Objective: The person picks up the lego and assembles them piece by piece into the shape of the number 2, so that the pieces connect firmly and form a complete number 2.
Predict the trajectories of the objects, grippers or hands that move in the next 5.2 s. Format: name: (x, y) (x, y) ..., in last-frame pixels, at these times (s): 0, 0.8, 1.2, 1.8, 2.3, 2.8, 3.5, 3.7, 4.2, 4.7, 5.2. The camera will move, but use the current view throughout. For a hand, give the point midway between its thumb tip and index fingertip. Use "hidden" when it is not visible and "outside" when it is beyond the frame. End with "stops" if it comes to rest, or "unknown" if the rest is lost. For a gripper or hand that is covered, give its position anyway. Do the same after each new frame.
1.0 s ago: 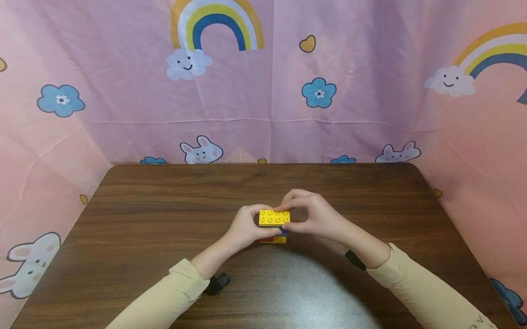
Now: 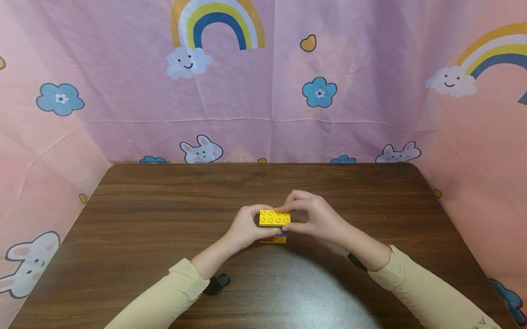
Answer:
left hand: (271, 222) (271, 222) (271, 222) (271, 222) (270, 225) (260, 227) (255, 228) (255, 227) (258, 224) (261, 224) (262, 220)
right hand: (271, 220) (270, 220) (270, 220) (270, 220) (272, 221) (276, 223) (276, 226) (276, 226) (281, 219) (283, 215) (282, 212)

